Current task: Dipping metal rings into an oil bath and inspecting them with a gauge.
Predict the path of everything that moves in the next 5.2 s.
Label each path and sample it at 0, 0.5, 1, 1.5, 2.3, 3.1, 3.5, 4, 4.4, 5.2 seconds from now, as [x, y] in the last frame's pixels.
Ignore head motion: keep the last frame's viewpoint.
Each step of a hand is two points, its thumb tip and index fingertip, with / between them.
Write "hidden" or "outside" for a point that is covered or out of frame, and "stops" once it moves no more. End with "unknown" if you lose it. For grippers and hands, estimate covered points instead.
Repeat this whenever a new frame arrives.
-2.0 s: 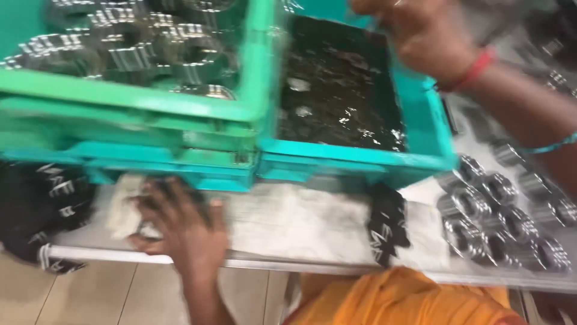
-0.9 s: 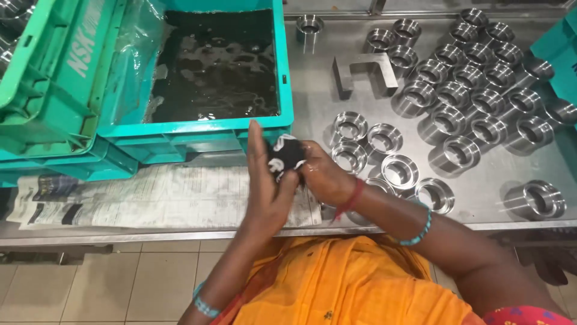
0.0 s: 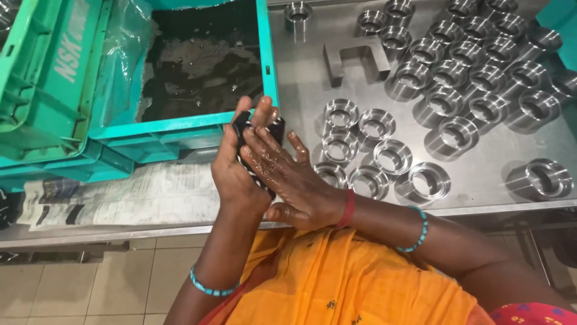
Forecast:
small black patterned cloth: [260, 140] [280, 161] [237, 152] [202, 182] stops
pair of steel rings: [334, 162] [334, 162] [334, 162] [334, 162] [340, 167] [323, 140] [153, 63] [175, 95] hidden hidden
bunch of three steel rings: [370, 133] [370, 133] [370, 133] [370, 133] [371, 126] [376, 116] [232, 22] [219, 90] hidden hidden
left hand: [225, 130]/[248, 104] [278, 151]/[293, 149] [232, 159]/[235, 144] [291, 183]/[293, 164] [330, 169]/[340, 164] [316, 144]/[328, 130] [150, 72]/[151, 55] [163, 103]/[170, 96] [159, 95]/[165, 91] [177, 59]/[180, 50]
right hand: [265, 206]/[248, 148] [280, 194]/[278, 189] [340, 128]/[332, 115] [429, 141]/[420, 125] [381, 145]/[346, 114] [376, 130]/[367, 107] [258, 45]/[237, 23] [237, 93]/[222, 99] [244, 58]/[224, 55] [395, 199]/[376, 170]

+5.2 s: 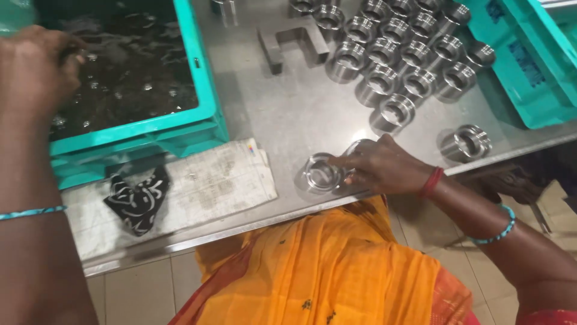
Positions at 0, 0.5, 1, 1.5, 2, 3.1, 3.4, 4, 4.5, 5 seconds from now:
small black patterned cloth: [138, 199] [138, 199] [138, 199] [138, 199] [138, 199] [177, 163] [227, 129] [176, 208] [194, 183] [194, 183]
large black patterned cloth: outside outside outside outside outside outside outside outside [25, 183] [127, 198]
pair of steel rings: [341, 166] [311, 149] [237, 31] [96, 66] hidden hidden hidden hidden hidden hidden
left hand: [73, 62]/[75, 51] [63, 91]/[60, 80] [47, 85]/[38, 71] [21, 79]/[10, 61] [39, 106]/[39, 109] [173, 170]/[169, 154] [234, 169]/[229, 138] outside [74, 233]/[31, 220] [90, 208]/[82, 187]
right hand: [348, 185]/[325, 159] [323, 184]/[313, 163] [243, 2]/[245, 28] [80, 66]/[98, 56] [85, 10]/[79, 7] [242, 144]/[227, 125] [239, 128]/[229, 121] [200, 205]/[169, 195] [82, 178]/[50, 164] [120, 189]/[109, 186]

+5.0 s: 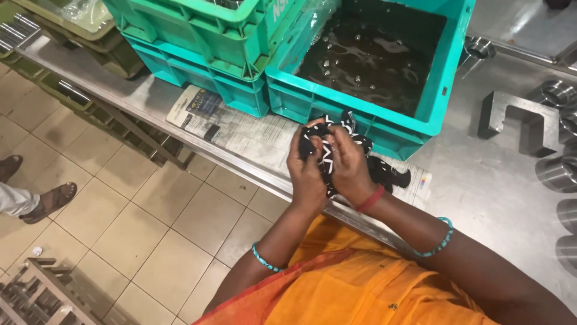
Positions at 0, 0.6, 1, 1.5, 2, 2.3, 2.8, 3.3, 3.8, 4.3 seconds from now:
small black patterned cloth: [388, 174] [388, 174] [388, 174] [388, 174] [348, 183] [314, 158] stops
large black patterned cloth: [332, 149] [290, 143] [316, 163] [292, 140] [222, 122] [243, 118] [268, 134] stops
steel ring: outside outside outside outside outside outside outside outside [540, 229] hidden
left hand: [318, 139]/[319, 123] [294, 139]/[282, 125] [298, 150]/[325, 141] [273, 141]/[289, 125] [243, 138]/[227, 105] [254, 131]/[245, 105] [449, 191]/[475, 186] outside outside [564, 154]/[575, 121]
right hand: [330, 140]/[323, 133] [305, 158]/[296, 124] [337, 122]/[298, 125] [308, 174]/[301, 139] [372, 206]/[357, 177] [345, 183]/[328, 163] [557, 250]/[564, 242] [574, 278]/outside [542, 258]/[541, 237] [510, 200]/[508, 179]

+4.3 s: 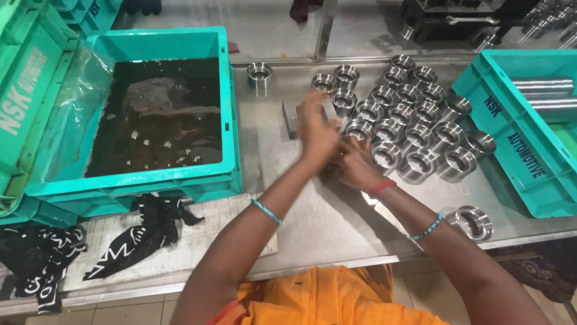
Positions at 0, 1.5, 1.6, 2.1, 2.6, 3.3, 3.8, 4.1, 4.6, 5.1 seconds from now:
steel ring: [358, 132] [360, 139] [362, 140] [316, 149] [314, 127] [329, 178] [314, 125] [315, 127] [315, 135] [328, 164]
left hand: [336, 124]/[327, 99] [302, 130]/[291, 111] [301, 130]/[290, 110] [300, 130]/[288, 111] [301, 131]/[290, 111] [299, 130]/[288, 111] [299, 129]/[288, 111] [299, 130]/[289, 112] [302, 128]/[290, 110] [320, 214]/[321, 183]
right hand: [335, 171]/[325, 157] [356, 157]/[356, 142] [364, 159]/[364, 145] [321, 165]/[318, 158] [320, 143]/[315, 141] [334, 195]/[328, 189] [319, 140]/[314, 138] [319, 141]/[314, 136] [305, 142]/[308, 132] [311, 204]/[313, 182]

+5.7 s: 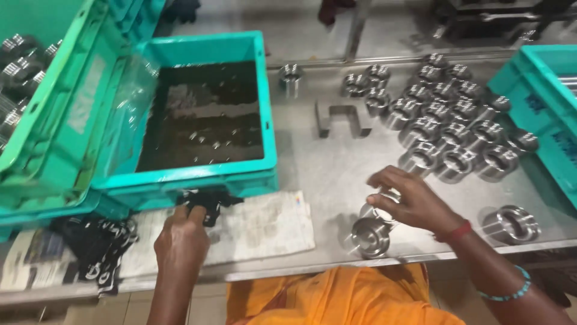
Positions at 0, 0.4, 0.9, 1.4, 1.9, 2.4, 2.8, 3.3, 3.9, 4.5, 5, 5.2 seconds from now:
small black patterned cloth: [206, 204] [349, 157] [340, 113] [347, 98] [352, 145] [374, 127] [352, 115] [335, 124] [336, 111] [345, 135] [386, 151] [356, 162]
U-shaped metal gauge: [343, 117] [343, 117] [343, 117] [341, 99] [346, 108] [353, 113] [341, 112] [346, 103] [347, 97] [356, 106] [353, 118] [352, 112]
left hand: [200, 223]/[206, 210] [338, 183]/[352, 161] [335, 146]/[330, 121] [338, 114]/[324, 94] [335, 118]/[323, 94] [338, 102]/[334, 101] [337, 93]/[334, 94] [340, 97]/[331, 95] [337, 97]/[328, 95] [330, 103]/[328, 104] [344, 130]/[338, 102] [393, 152]/[391, 107]
right hand: [368, 202]/[371, 187] [360, 149]/[347, 144] [335, 118]/[342, 106] [342, 119]/[341, 97] [372, 148]/[369, 144] [389, 136]/[387, 125] [362, 120]/[356, 108] [333, 112]/[334, 107] [333, 113]/[333, 103] [364, 133]/[353, 123] [402, 154]/[391, 136] [360, 180]/[349, 165]

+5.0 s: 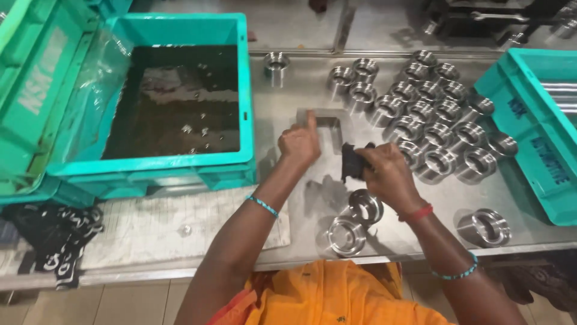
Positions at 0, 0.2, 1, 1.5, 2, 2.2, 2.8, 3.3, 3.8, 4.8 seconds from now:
small black patterned cloth: [355, 162] [325, 172] [207, 211] stops
steel ring: [364, 208] [364, 207] [362, 205] [333, 154] [329, 135] [330, 137] [324, 140] [312, 199] stops
steel ring: [406, 153] [406, 153] [406, 153] [406, 153] [406, 153] [406, 153] [406, 153] [399, 156] [373, 161] [336, 130]
left hand: [317, 138]/[310, 109] [358, 165]/[356, 121] [320, 151]/[313, 121] [307, 155]/[309, 122] [311, 152]/[309, 124] [313, 149]/[309, 125] [319, 147]/[309, 125] [318, 147]/[307, 124] [318, 145]/[309, 124] [318, 149]/[312, 126]
right hand: [369, 165]/[359, 148] [329, 191]/[318, 175] [363, 207]/[368, 198] [337, 169]/[334, 163] [331, 157]/[331, 150] [330, 162]/[331, 150] [320, 156]/[324, 148] [372, 161]/[377, 147] [371, 172]/[366, 166] [320, 154]/[330, 141]

